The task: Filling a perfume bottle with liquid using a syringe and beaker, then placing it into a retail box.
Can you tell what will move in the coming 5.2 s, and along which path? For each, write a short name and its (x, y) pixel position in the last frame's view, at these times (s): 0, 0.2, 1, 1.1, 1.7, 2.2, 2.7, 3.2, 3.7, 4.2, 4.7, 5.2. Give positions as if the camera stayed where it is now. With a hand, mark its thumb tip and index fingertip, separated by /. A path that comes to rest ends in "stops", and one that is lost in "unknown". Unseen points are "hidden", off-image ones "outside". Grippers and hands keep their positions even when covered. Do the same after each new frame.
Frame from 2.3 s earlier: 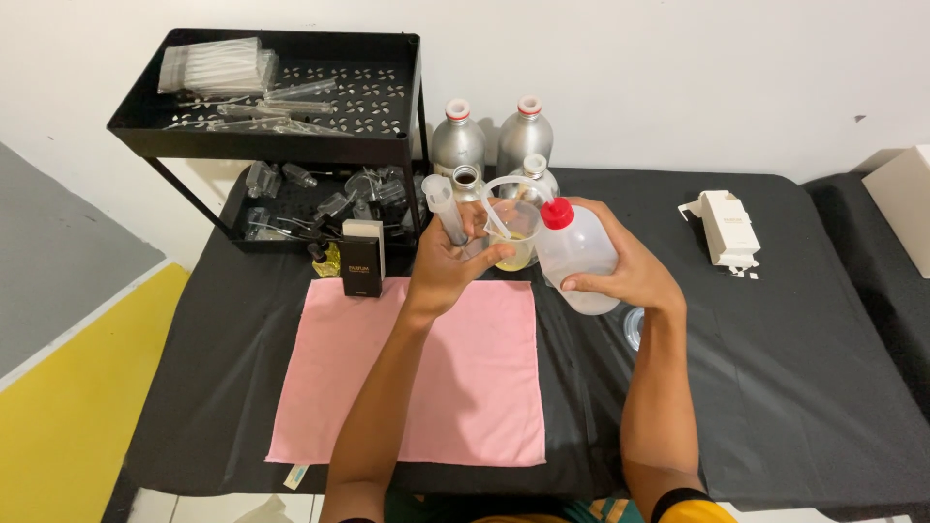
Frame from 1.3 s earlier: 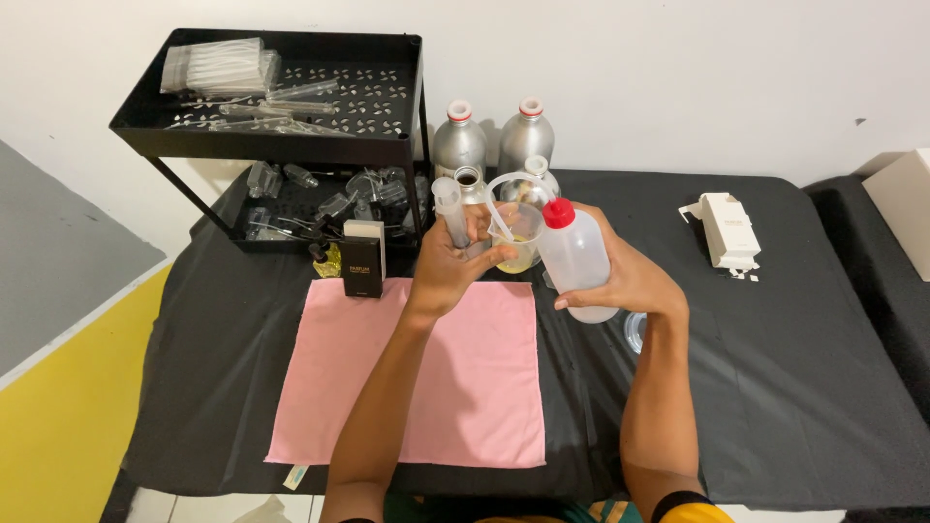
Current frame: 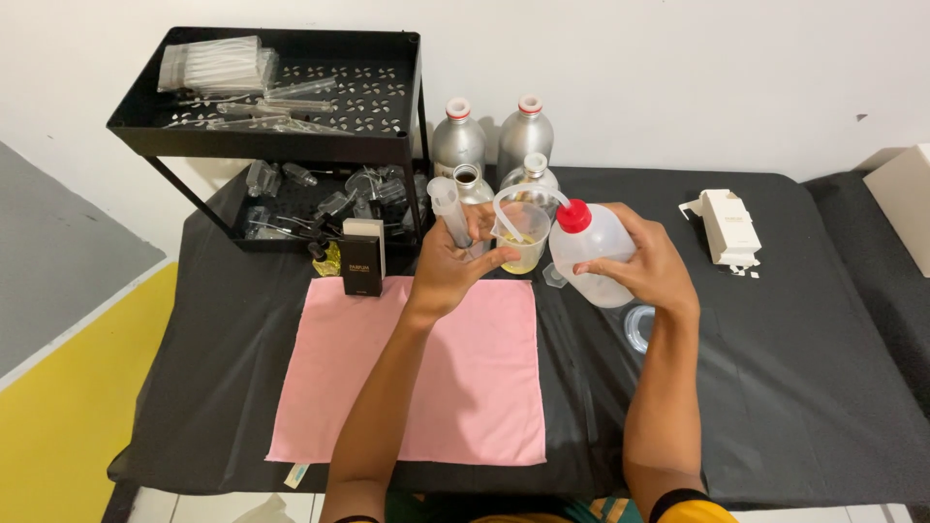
clear plastic syringe: (450, 214) (451, 214) (451, 214) (453, 216) (466, 223) (462, 219) (449, 212) (454, 212) (454, 215) (457, 217) (470, 223) (472, 223)
left hand: (518, 251)/(475, 238) (517, 252)/(475, 239) (517, 253)/(476, 237) (521, 255)/(480, 241) (529, 259)/(488, 243) (518, 257)/(481, 242) (515, 247)/(476, 239) (517, 252)/(477, 239) (517, 253)/(479, 240) (521, 256)/(481, 241) (531, 265)/(490, 246) (538, 265)/(495, 248)
right hand: (576, 272)/(582, 214) (576, 266)/(582, 214) (572, 271)/(577, 217) (573, 265)/(583, 209) (566, 265)/(583, 204) (552, 283)/(573, 204) (581, 278)/(594, 205) (573, 274)/(586, 209) (572, 267)/(584, 207) (575, 270)/(590, 205) (570, 259)/(592, 198) (564, 269)/(584, 199)

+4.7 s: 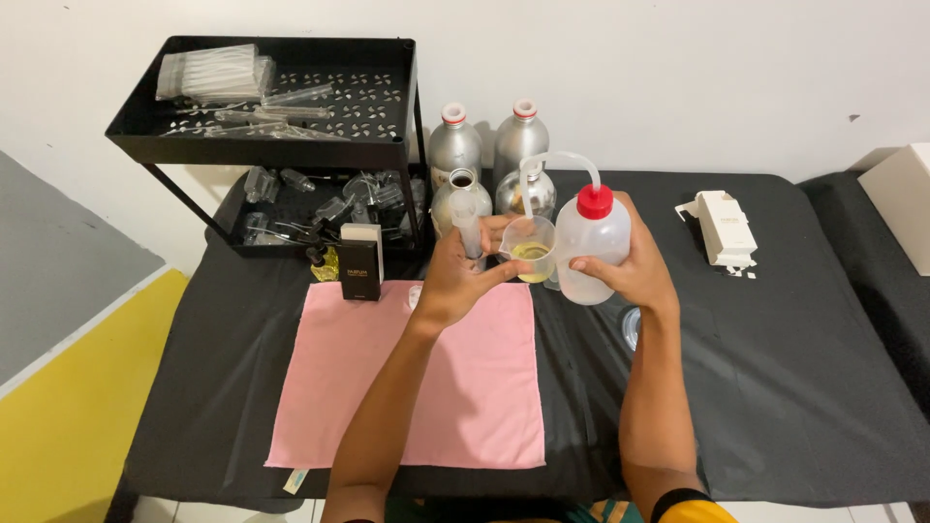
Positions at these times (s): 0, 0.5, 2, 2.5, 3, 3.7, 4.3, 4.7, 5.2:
plastic wash bottle with red cap: (591, 247) (586, 243) (593, 253) (673, 192) (612, 215) stops
small clear plastic beaker: (529, 250) (529, 250) (519, 247) (517, 244) (516, 244) (519, 246) (532, 252) (537, 250) (565, 241)
clear plastic syringe: (466, 227) (469, 226) (454, 226) (452, 222) (452, 222) (458, 224) (483, 228) (473, 224) (496, 226)
left hand: (528, 267)/(487, 249) (534, 268)/(491, 251) (516, 263)/(478, 249) (517, 260)/(477, 247) (519, 262)/(479, 248) (521, 261)/(484, 245) (530, 269)/(497, 249) (526, 267)/(492, 245) (490, 256)/(490, 229)
right hand: (566, 261)/(587, 201) (561, 271)/(580, 201) (570, 277)/(590, 208) (652, 183)/(722, 155) (587, 220)/(633, 188) (629, 204)/(678, 157) (535, 273)/(553, 195) (538, 269)/(559, 192) (562, 263)/(599, 180)

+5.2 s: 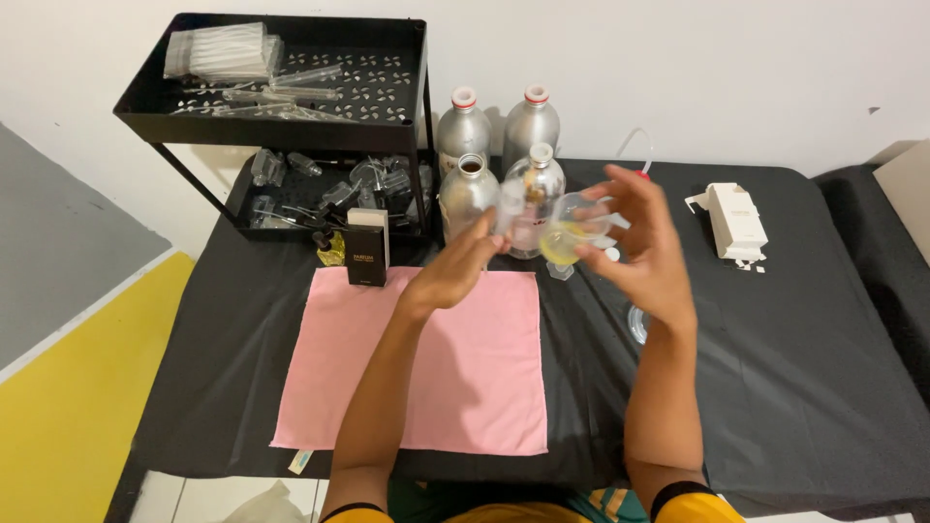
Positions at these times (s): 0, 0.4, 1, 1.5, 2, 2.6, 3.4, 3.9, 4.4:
small clear plastic beaker: (575, 228) (632, 229) (601, 236) (595, 235) (576, 237) (570, 229) (576, 227) stops
clear plastic syringe: (507, 211) (561, 296) (527, 322) stops
clear glass perfume bottle: (428, 283) (428, 283) (429, 284) (430, 285) (497, 257) (519, 259) (524, 258) stops
left hand: (499, 243)/(499, 215) (537, 314)/(535, 307) (490, 305)/(481, 277) (424, 289)/(423, 281) (492, 270)/(495, 244) (517, 269)/(525, 240) (526, 268)/(539, 228) stops
right hand: (572, 250)/(612, 166) (630, 251)/(696, 163) (598, 260)/(651, 168) (592, 259)/(640, 170) (576, 260)/(610, 174) (561, 255)/(586, 189) (567, 248)/(587, 202) stops

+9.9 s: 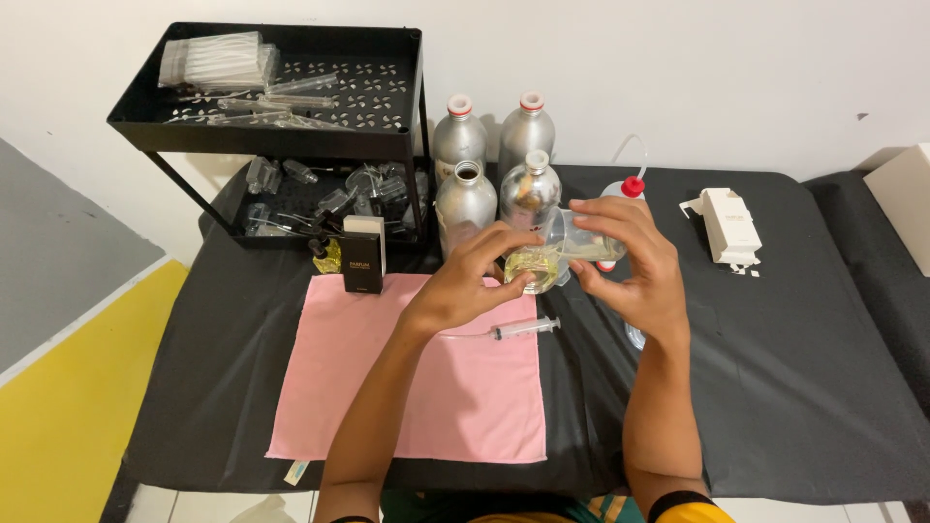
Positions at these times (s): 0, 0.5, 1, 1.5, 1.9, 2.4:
small clear plastic beaker: (580, 240) (580, 241) (581, 243) (567, 242) (514, 254) (457, 295)
clear glass perfume bottle: (532, 269) (532, 270) (533, 271) (518, 263) (458, 239) (471, 239)
left hand: (530, 278)/(544, 238) (531, 278)/(545, 238) (532, 280)/(544, 242) (518, 270)/(530, 238) (460, 250)/(464, 214) (471, 251)/(477, 216)
right hand: (564, 256)/(573, 219) (565, 260)/(571, 223) (564, 264)/(569, 226) (562, 259)/(572, 208) (519, 280)/(533, 262) (470, 318)/(462, 293)

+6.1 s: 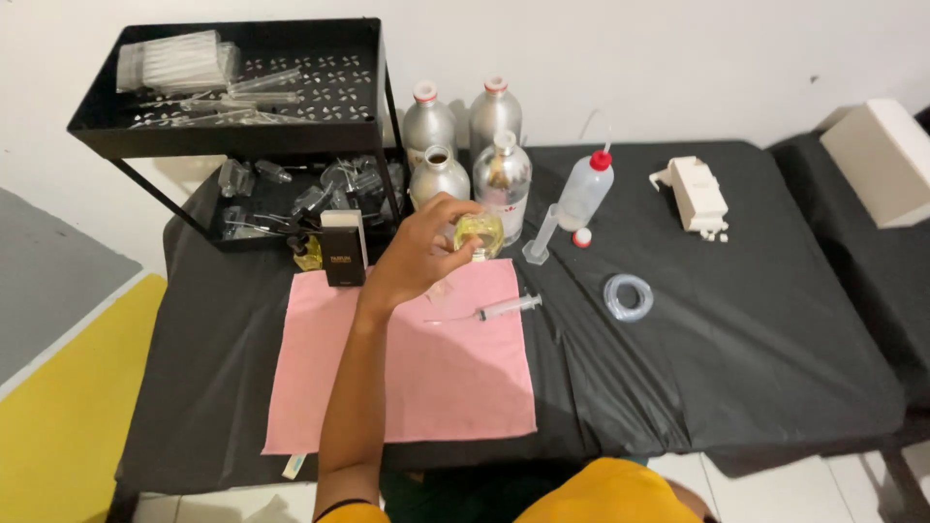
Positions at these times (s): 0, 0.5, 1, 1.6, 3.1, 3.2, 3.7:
clear plastic syringe: (507, 308) (507, 308) (507, 308) (489, 321) (499, 317) stops
clear glass perfume bottle: (478, 234) (473, 237) (464, 232) (440, 227) (472, 234) (471, 232) (521, 221)
left hand: (479, 249)/(486, 214) (473, 245)/(480, 211) (465, 238)/(470, 210) (441, 238)/(442, 205) (450, 251)/(445, 209) (465, 249)/(463, 216) (348, 195)/(345, 187)

